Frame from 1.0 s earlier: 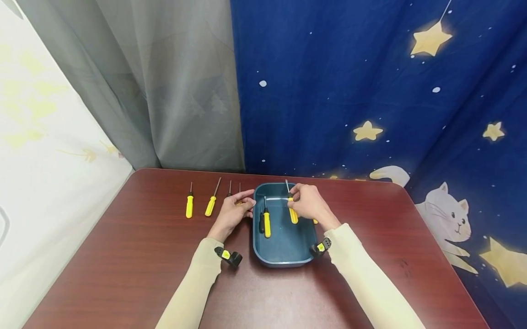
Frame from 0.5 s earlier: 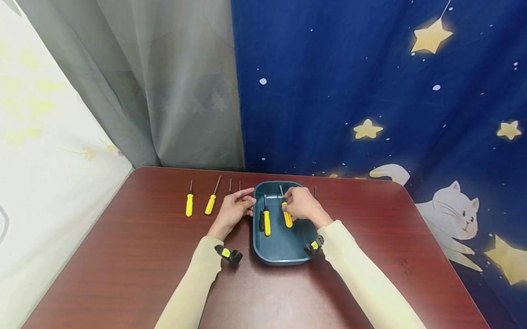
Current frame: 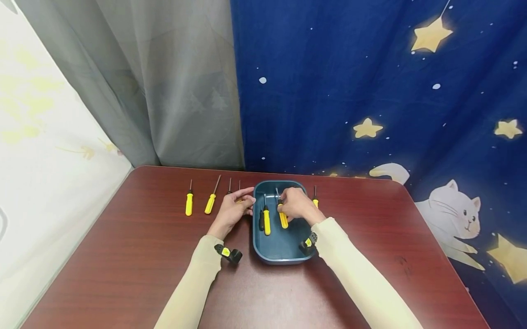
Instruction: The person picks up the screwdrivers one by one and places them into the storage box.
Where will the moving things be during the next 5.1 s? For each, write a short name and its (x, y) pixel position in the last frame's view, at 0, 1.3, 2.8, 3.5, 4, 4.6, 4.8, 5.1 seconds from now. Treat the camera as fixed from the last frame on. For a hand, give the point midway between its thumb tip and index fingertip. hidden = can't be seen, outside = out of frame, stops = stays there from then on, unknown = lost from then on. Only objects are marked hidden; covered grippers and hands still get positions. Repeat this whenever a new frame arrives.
yellow-handled screwdriver: (282, 211) (273, 217) stops
right hand: (275, 205) (267, 213) (261, 204) (268, 192) (286, 184) (305, 181) (307, 183) (309, 187)

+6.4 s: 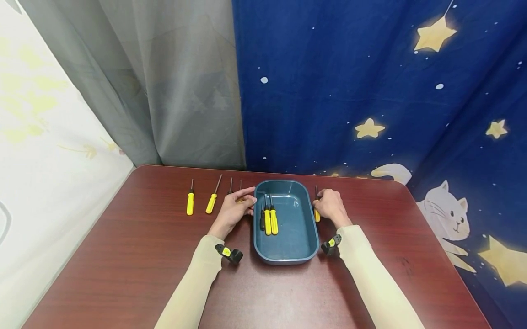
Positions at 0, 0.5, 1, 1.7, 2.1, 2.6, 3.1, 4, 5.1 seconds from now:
yellow-handled screwdriver: (317, 207) (317, 205) (319, 200) (317, 196) (315, 194) (311, 192) (304, 195) (294, 202) (285, 212)
right hand: (313, 200) (314, 197) (315, 191) (312, 186) (310, 184) (305, 184) (298, 186) (288, 193) (278, 204)

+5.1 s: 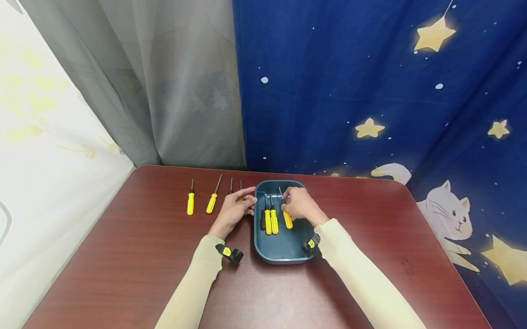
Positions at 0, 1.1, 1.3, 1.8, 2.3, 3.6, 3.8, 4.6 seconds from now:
right hand: (279, 204) (273, 209) (273, 209) (272, 204) (276, 194) (304, 189) (305, 193) (305, 196)

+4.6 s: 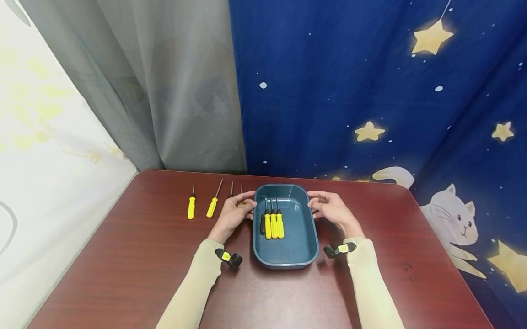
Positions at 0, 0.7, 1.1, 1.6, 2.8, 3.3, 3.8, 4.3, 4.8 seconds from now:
yellow-handled screwdriver: (192, 204) (192, 204) (192, 204) hidden (191, 202) (190, 200) (196, 197) (205, 195) (216, 192)
left hand: (251, 198) (245, 189) (230, 186) (206, 187) (187, 198) (186, 195) (190, 193) (200, 190) (212, 189)

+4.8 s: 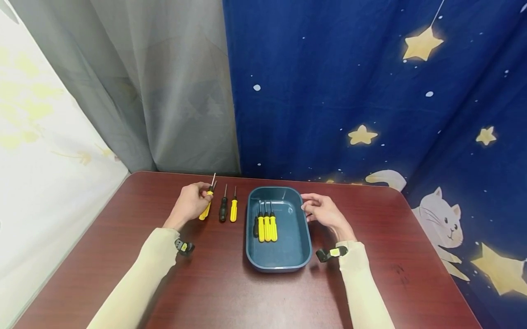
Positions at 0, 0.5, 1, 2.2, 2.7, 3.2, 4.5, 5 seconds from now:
yellow-handled screwdriver: (209, 195) (222, 196) (235, 199) (265, 209) (272, 211) (278, 219) (294, 226) (295, 228)
left hand: (205, 191) (219, 191) (233, 194) (263, 204) (269, 205) (272, 215) (289, 220) (291, 223)

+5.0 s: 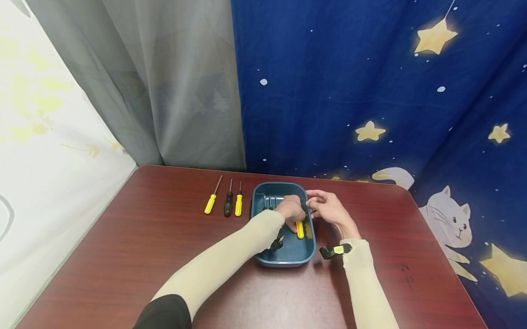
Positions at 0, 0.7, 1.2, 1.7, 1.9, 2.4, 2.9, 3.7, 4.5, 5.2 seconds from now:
left hand: (296, 219) (296, 214) (300, 207) (294, 195) (288, 191) (270, 181) (249, 177) (222, 178) (207, 191) (207, 197)

